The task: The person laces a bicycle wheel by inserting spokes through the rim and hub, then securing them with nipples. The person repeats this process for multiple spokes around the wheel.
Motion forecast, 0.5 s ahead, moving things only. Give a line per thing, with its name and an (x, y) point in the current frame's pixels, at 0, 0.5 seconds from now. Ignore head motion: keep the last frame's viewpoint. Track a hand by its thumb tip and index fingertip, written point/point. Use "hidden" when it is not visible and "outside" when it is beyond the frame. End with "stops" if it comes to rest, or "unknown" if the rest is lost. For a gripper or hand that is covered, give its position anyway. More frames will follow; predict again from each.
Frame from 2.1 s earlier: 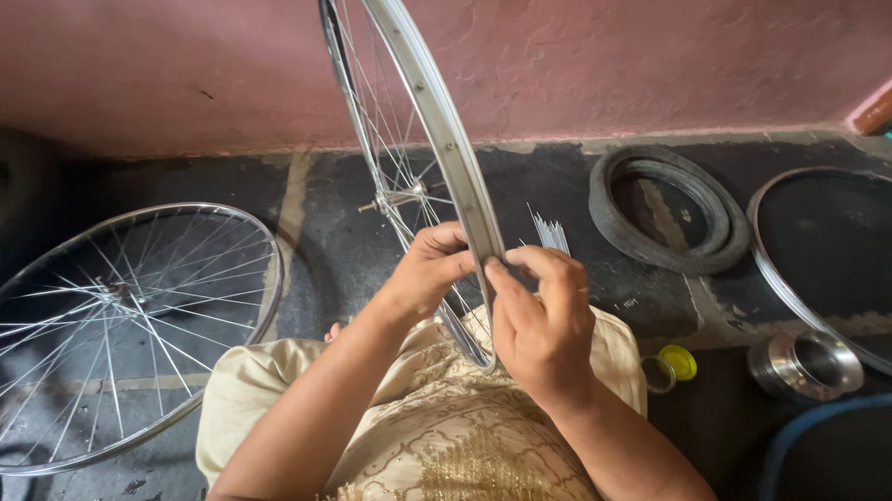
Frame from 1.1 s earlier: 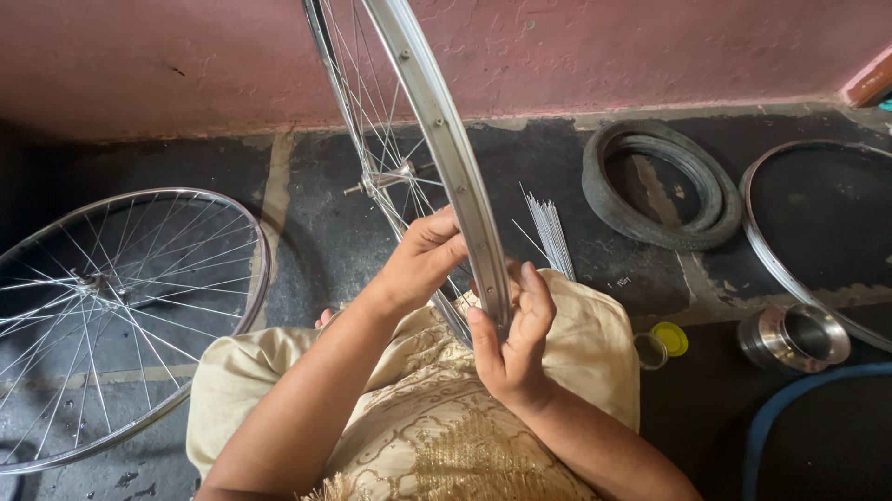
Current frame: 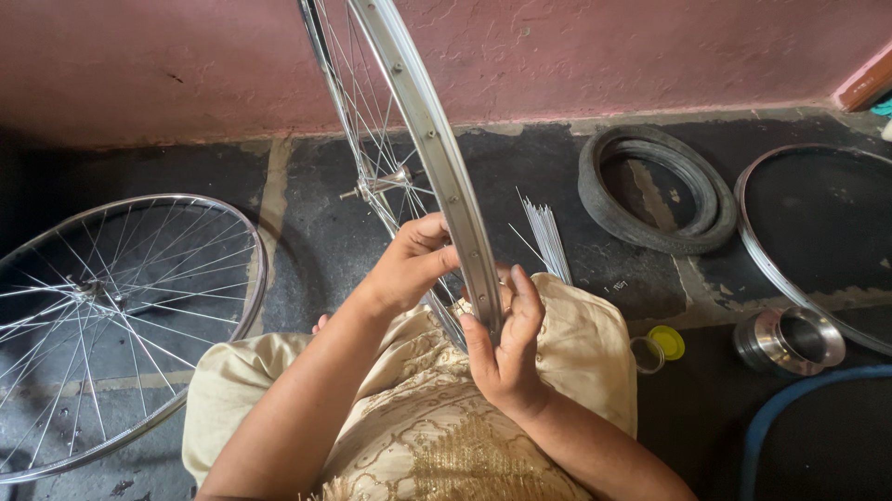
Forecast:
left hand: (463, 252)/(477, 240) (338, 124)/(325, 91)
right hand: (469, 319)/(515, 271) (415, 353)/(445, 287)

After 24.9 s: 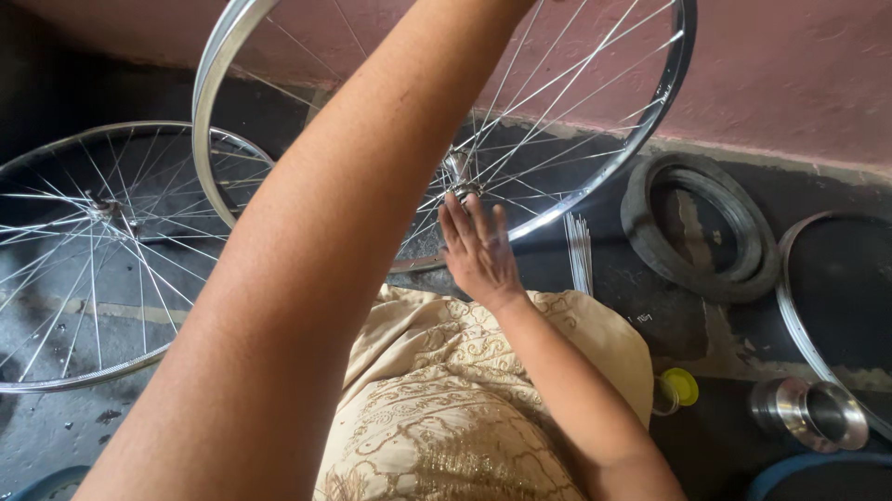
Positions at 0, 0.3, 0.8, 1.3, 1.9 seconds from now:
partly laced silver bicycle wheel: (454, 150) (472, 150) (498, 149) (523, 148) (543, 154)
right hand: (439, 250)/(446, 209) (494, 228)/(496, 188) (502, 215)/(491, 177) (526, 217)/(547, 179) (561, 214)/(593, 185)

